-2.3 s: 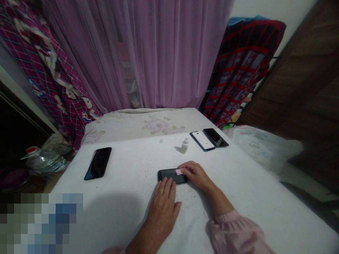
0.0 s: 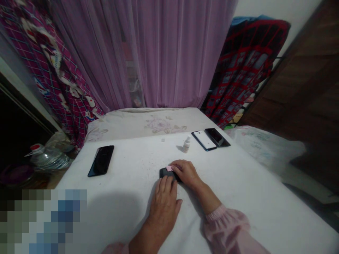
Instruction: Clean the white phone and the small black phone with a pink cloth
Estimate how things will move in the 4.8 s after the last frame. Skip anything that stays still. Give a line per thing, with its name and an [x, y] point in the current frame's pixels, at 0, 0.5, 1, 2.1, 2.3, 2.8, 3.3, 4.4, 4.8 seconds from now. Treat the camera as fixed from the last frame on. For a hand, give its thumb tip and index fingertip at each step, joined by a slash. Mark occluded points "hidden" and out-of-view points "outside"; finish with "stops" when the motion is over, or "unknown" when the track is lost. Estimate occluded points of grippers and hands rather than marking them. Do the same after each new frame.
small pink cloth: [169, 168] [164, 172] [163, 176] [180, 171] [169, 171] [179, 169] [169, 167] [169, 165] [167, 167]
right hand: [173, 167]/[168, 166] [166, 170]/[162, 171] [164, 173]/[161, 176] [181, 169]/[179, 170] [171, 170]/[168, 171] [182, 168]/[178, 167] [174, 168]/[169, 167] [173, 165]/[168, 164] [171, 166]/[166, 166]

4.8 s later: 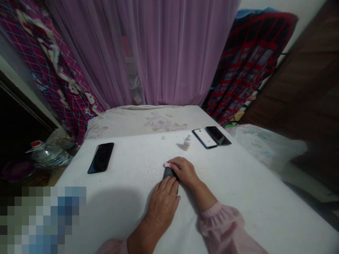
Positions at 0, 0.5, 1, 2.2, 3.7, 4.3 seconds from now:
small pink cloth: [167, 164] [166, 165] [166, 167] [167, 164] [170, 164] [173, 171]
right hand: [171, 164]/[166, 164] [170, 164]/[166, 164] [169, 166]/[165, 166] [171, 164]/[167, 164] [172, 162]/[168, 163] [173, 170]/[170, 172]

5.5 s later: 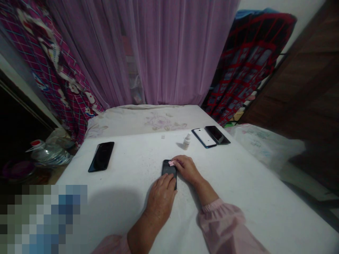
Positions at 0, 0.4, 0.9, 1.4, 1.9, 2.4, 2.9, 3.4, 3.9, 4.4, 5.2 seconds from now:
small pink cloth: [172, 163] [172, 167] [170, 162] [173, 170] [169, 161] [171, 168] [169, 161] [169, 169] [169, 162] [170, 166] [173, 171]
right hand: [174, 162]/[170, 163] [174, 165]/[171, 167] [173, 160]/[169, 161] [174, 168]/[172, 170] [172, 159]/[168, 160] [172, 165]/[170, 167] [171, 160]/[168, 161] [171, 166]/[167, 166] [171, 161]/[167, 161] [172, 164]/[168, 165] [172, 170]/[171, 172]

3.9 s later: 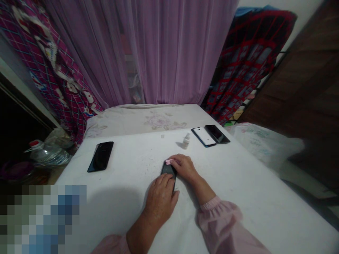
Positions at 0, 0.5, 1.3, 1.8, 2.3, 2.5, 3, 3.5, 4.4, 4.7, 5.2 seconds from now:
small black phone: [169, 171] [169, 172] [168, 172] [171, 173] [173, 177] [173, 175] [175, 179] [173, 176] [174, 176] [173, 175] [175, 177]
small pink cloth: [168, 162] [170, 165] [172, 171] [166, 161] [164, 167] [163, 162] [166, 172] [163, 162] [164, 164] [164, 162] [166, 168]
right hand: [171, 161]/[167, 161] [171, 163]/[168, 164] [172, 169]/[170, 171] [169, 159]/[165, 160] [166, 165]/[163, 165] [165, 160]/[162, 160] [168, 170]/[164, 169] [165, 161]/[162, 161] [166, 162]/[163, 163] [167, 161]/[164, 161] [169, 165]/[165, 166]

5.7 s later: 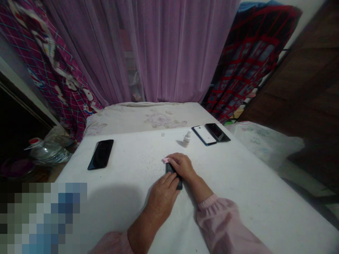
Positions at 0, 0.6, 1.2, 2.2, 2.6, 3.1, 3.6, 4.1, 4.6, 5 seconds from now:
small pink cloth: [165, 160] [167, 164] [169, 161] [170, 159] [173, 165] [172, 160] [174, 166] [173, 162] [172, 159] [163, 161]
right hand: [169, 159]/[165, 159] [170, 162]/[166, 163] [172, 159]/[168, 160] [173, 158]/[169, 158] [174, 163]/[171, 165] [174, 159]/[170, 160] [175, 164]/[173, 166] [175, 160]/[172, 161] [174, 158]/[170, 158] [165, 160]/[162, 161]

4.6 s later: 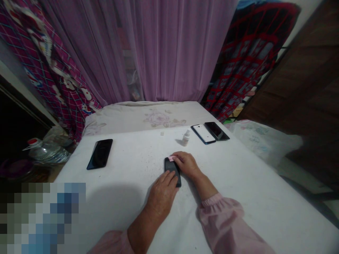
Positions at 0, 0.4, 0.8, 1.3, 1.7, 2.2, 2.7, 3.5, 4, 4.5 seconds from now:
small black phone: [172, 169] [173, 172] [172, 170] [172, 170] [172, 169] [174, 173] [174, 172] [172, 171] [176, 176] [172, 171]
small pink cloth: [171, 158] [162, 160] [168, 159] [170, 164] [169, 157] [165, 164] [165, 162] [163, 158] [164, 167] [163, 159]
right hand: [173, 157]/[169, 157] [164, 159]/[161, 160] [171, 158]/[167, 158] [172, 162]/[169, 163] [172, 157]/[168, 156] [168, 162]/[165, 162] [167, 161]/[163, 161] [165, 157]/[162, 156] [166, 165]/[163, 164] [166, 158]/[163, 158]

